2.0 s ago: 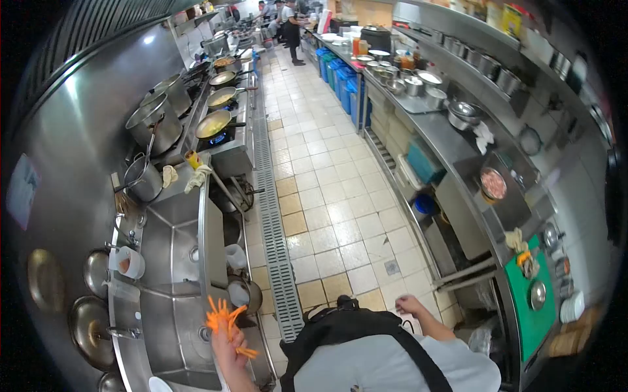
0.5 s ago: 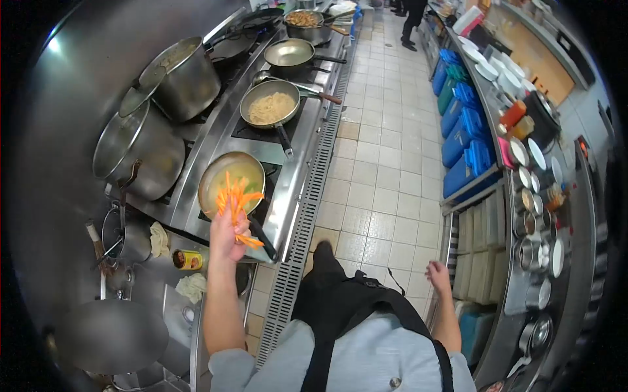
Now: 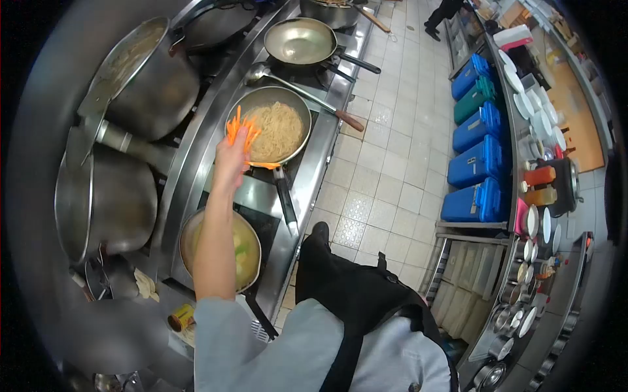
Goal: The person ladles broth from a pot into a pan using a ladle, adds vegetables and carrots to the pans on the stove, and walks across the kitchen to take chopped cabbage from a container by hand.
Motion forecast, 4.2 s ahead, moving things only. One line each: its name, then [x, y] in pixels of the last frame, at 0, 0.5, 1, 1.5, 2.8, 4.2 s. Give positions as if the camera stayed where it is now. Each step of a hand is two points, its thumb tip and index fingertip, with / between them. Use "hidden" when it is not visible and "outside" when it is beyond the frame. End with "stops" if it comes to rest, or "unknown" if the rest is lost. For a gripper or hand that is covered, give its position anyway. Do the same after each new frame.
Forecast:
bunch of carrot sticks: [242, 135] [282, 125] [278, 130] stops
long steel ladle with wooden handle: [304, 94] [304, 94] [304, 94] [299, 93] [301, 105] [220, 84]
left hand: [244, 126]/[250, 132] [273, 115]/[269, 107] [275, 152]/[255, 144] [280, 191]/[268, 196] [284, 210]/[265, 202] [280, 242]/[249, 241]
right hand: [410, 292]/[410, 289] [420, 239]/[419, 237] [372, 119]/[368, 113] [350, 112]/[345, 103] [355, 113]/[341, 102] [328, 116]/[284, 90]

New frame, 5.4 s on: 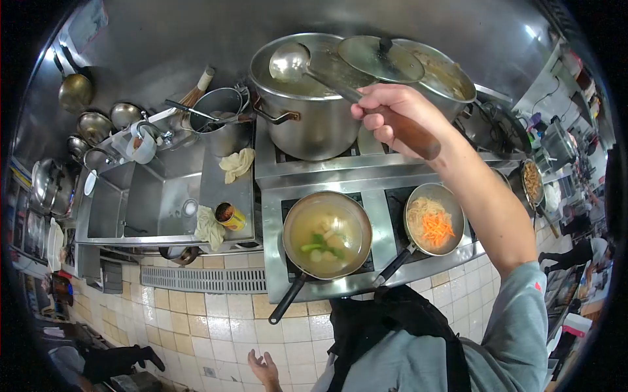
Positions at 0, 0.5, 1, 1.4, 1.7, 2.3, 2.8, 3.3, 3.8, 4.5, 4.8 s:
long steel ladle with wooden handle: [339, 89] [501, 167] [506, 254] [488, 257] [496, 250] [474, 247] [462, 248] [461, 249] [461, 250] stops
left hand: [267, 353]/[252, 349] [294, 361]/[280, 358] [362, 373]/[348, 370] [376, 341]/[364, 337] [388, 307]/[379, 303] [430, 272]/[424, 271] [431, 270]/[424, 269] [431, 267]/[423, 265] [428, 273]/[424, 273] [427, 273]/[423, 275] [428, 276]/[419, 274]
right hand: [367, 98]/[362, 100] [530, 168]/[529, 186] [524, 271]/[512, 259] [502, 281]/[495, 266] [497, 296]/[500, 276] [471, 295]/[470, 282] [462, 293]/[463, 280] stops

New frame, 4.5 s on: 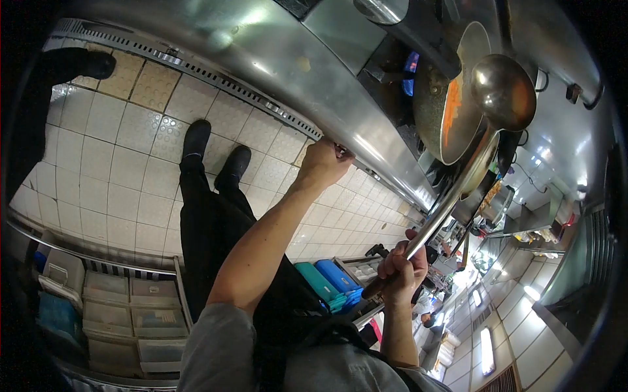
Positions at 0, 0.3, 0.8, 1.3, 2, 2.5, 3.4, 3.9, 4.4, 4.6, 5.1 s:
long steel ladle with wooden handle: [455, 191] [454, 190] [573, 252] [534, 219] hidden hidden hidden hidden hidden hidden hidden
left hand: [351, 153]/[340, 148] [349, 158]/[331, 141] [121, 277]/[105, 273] [139, 324]/[120, 309] outside outside unknown
right hand: [397, 256]/[409, 228] [396, 254]/[407, 227] [415, 218]/[427, 206] [411, 180]/[429, 169] [311, 225]/[306, 208] [256, 323]/[241, 304] [112, 380]/[110, 373] [94, 362]/[86, 352] unknown

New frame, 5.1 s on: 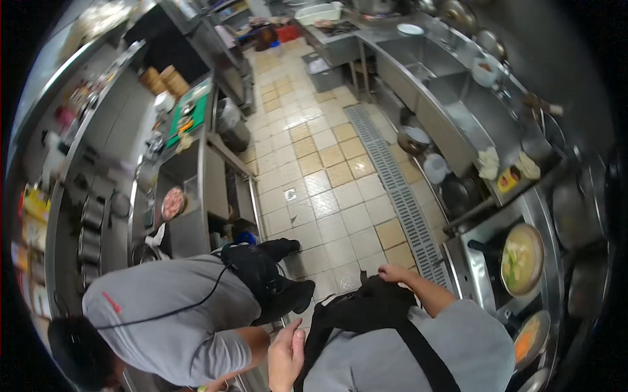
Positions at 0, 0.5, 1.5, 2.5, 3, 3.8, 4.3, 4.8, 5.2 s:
left hand: [303, 329]/[300, 320] [316, 321]/[310, 309] [232, 371]/[224, 359] [150, 355]/[150, 351] [138, 335]/[140, 335] [109, 317]/[111, 317] [101, 305]/[98, 302] [99, 304]/[96, 301] [87, 268]/[82, 264]
right hand: [380, 273]/[379, 270] [396, 285]/[394, 283] [329, 294]/[327, 291] [69, 241]/[67, 241] [76, 240]/[75, 240] [78, 242]/[74, 242] [82, 253]/[81, 255] [85, 249]/[85, 247] [82, 247]/[79, 247]

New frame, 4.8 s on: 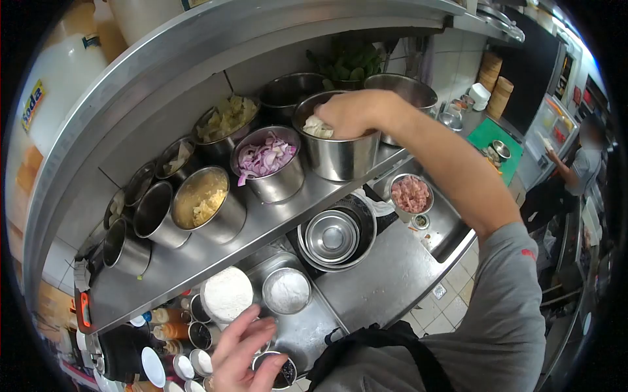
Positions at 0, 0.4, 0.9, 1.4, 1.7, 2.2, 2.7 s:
handful of chopped cabbage: [318, 126] [321, 118] [325, 127] [320, 123] [315, 123] [323, 114] [319, 114]
left hand: [281, 357]/[268, 329] [337, 239]/[334, 210] [332, 157]/[326, 145] [337, 148]/[327, 140] [336, 146]/[327, 139] [342, 148]/[334, 140] [341, 146]/[329, 140]
right hand: [333, 136]/[330, 123] [329, 120]/[320, 105] [330, 140]/[332, 123] [332, 142]/[329, 124] [332, 144]/[325, 129] [337, 126]/[331, 106] [328, 132]/[318, 115]

